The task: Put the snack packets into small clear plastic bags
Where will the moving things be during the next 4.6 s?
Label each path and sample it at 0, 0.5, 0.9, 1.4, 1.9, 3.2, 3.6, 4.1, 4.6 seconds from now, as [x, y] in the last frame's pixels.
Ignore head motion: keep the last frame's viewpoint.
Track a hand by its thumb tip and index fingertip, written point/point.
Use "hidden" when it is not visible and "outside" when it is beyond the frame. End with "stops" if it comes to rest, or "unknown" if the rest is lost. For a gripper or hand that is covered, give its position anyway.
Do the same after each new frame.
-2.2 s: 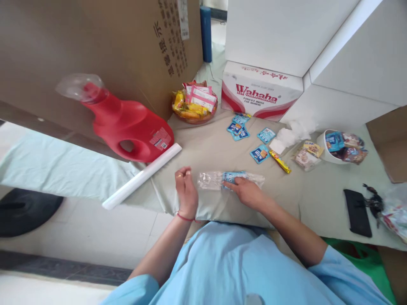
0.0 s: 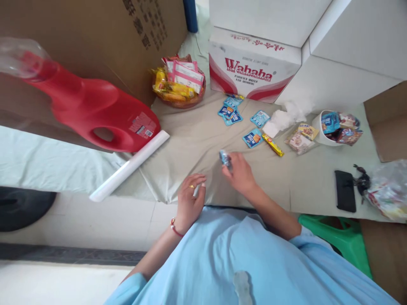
plastic-wrapped bundle of blue snack packets: [225, 160] [245, 180] [307, 163] stops
clear plastic wrap: [271, 129] [271, 129] [271, 129] [272, 128] [253, 166] [238, 176] [225, 175] [227, 178] [235, 182]
left hand: [204, 183]/[207, 179] [247, 183]/[240, 179] [212, 171]/[210, 172] [197, 179]/[198, 178] [223, 170]/[225, 176] [232, 174]/[230, 177] [215, 168]/[212, 171] [217, 173]/[213, 173] [226, 179]/[233, 176]
right hand: [224, 166]/[224, 160] [256, 182]/[252, 178] [312, 165]/[312, 166] [280, 128]/[281, 128] [258, 165]/[258, 163] [242, 175]/[245, 179] [255, 170]/[256, 173] [238, 176]/[237, 176] [239, 173]/[237, 169]

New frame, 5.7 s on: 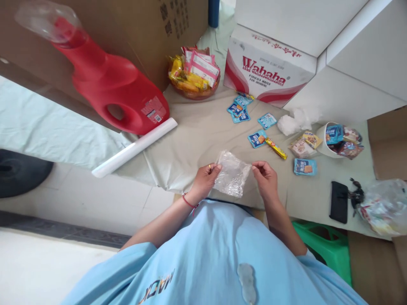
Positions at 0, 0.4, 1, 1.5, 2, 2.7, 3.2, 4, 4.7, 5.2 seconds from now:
clear plastic wrap: [232, 174] [232, 181] [234, 172] [237, 169] [230, 163] [235, 165] [234, 169] [226, 160] [234, 150] [236, 163]
left hand: [224, 165]/[222, 174] [229, 170]/[230, 175] [218, 159]/[216, 163] [209, 151]/[205, 153] [218, 151]/[213, 150] [225, 157]/[219, 158] [210, 149]/[207, 154] [206, 152]/[207, 157] [210, 153]/[215, 139] [208, 183]/[218, 154]
right hand: [252, 166]/[253, 166] [234, 169]/[232, 168] [252, 173]/[248, 170] [269, 186]/[263, 185] [238, 174]/[240, 172] [242, 171]/[246, 173] [257, 161]/[258, 161] [234, 160]/[236, 165] [256, 160]/[257, 164] [268, 157]/[267, 159]

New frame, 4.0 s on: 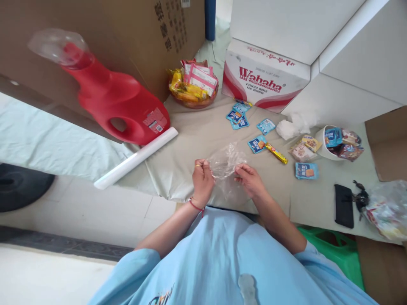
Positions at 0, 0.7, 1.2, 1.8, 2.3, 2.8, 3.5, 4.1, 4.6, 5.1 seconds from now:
clear plastic wrap: [226, 168] [234, 156] [237, 170] [230, 173] [235, 167] [236, 162] [238, 165] [232, 159] [227, 160] [227, 163]
left hand: [207, 160]/[208, 165] [210, 160]/[215, 147] [210, 191]/[218, 161] [202, 179]/[221, 155] [208, 163]/[225, 153] [218, 157]/[219, 163] [214, 152]/[221, 149] [206, 164]/[200, 152] [191, 168]/[198, 162] [205, 180]/[212, 178]
right hand: [235, 168]/[237, 172] [256, 166]/[258, 169] [268, 162]/[268, 164] [255, 200]/[247, 185] [232, 183]/[227, 184] [244, 161]/[235, 168] [236, 188]/[219, 179] [227, 185]/[212, 173] [219, 199]/[212, 183] [220, 200]/[213, 180]

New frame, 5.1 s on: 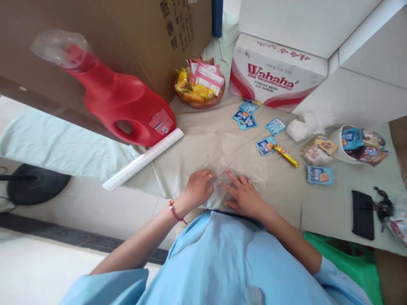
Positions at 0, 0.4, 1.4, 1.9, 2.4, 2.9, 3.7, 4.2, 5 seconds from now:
clear plastic wrap: [234, 165] [226, 169] [233, 171] [236, 175] [240, 173] [232, 182] stops
blue snack packet: [266, 145] [266, 145] [266, 145] [266, 145] [266, 145] [263, 147] [280, 127] [291, 118] [240, 155]
light blue snack packet: [275, 126] [275, 126] [275, 126] [275, 126] [275, 126] [275, 126] [271, 125] [275, 111] [202, 175]
left hand: [211, 183]/[218, 180] [192, 188]/[199, 191] [201, 193]/[208, 181] [197, 196]/[206, 185] [212, 174]/[217, 166] [221, 176]/[223, 161] unknown
right hand: [226, 203]/[219, 183] [232, 205]/[224, 191] [262, 182]/[255, 174] [265, 224]/[256, 212] [207, 206]/[203, 192] [268, 153]/[257, 143] [281, 128]/[276, 125] [280, 123]/[283, 120] [238, 162]/[229, 156]

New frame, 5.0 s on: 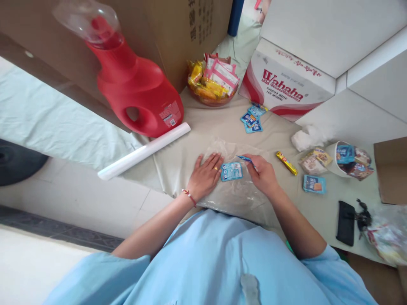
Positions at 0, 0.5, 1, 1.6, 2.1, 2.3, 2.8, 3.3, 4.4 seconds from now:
blue snack packet: [245, 158] [226, 174] [226, 175] [231, 178] [231, 178] [231, 178] [231, 178] hidden hidden
blue snack packet: [253, 126] [253, 126] [253, 126] [251, 121] [262, 146] [248, 159] [236, 173] [231, 176] [234, 177]
blue snack packet: [247, 119] [247, 119] [247, 119] [245, 118] [257, 133] stops
left hand: [220, 171]/[224, 159] [216, 171]/[222, 157] [217, 172]/[223, 160] [219, 172]/[223, 160] [220, 172]/[224, 160] [220, 172]/[225, 160] [220, 172]/[224, 161] [220, 172]/[225, 161] [202, 200]/[210, 190]
right hand: [244, 165]/[235, 158] [227, 183]/[220, 168] [222, 187]/[220, 170] [244, 122]/[249, 118] [268, 144]/[269, 147] [253, 165]/[253, 161] [241, 177]/[241, 178] [233, 183]/[235, 170] [248, 218]/[244, 214]

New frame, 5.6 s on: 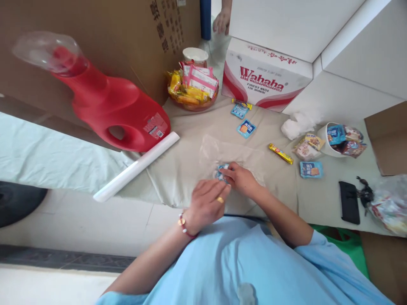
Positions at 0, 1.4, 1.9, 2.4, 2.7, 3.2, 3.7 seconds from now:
clear plastic wrap: [228, 163] [232, 175] [220, 175] [223, 175] [218, 175] [229, 174] [224, 169]
left hand: [218, 191]/[228, 184] [212, 176]/[210, 170] [190, 168]/[197, 166] [205, 167]/[198, 156] [198, 176]/[197, 176] [228, 183]/[233, 174] [226, 187]/[233, 177]
right hand: [225, 177]/[219, 172] [232, 183]/[220, 177] [232, 182]/[220, 179] [232, 184]/[219, 180] [229, 188]/[220, 173] [240, 183]/[236, 176] [231, 167]/[230, 167]

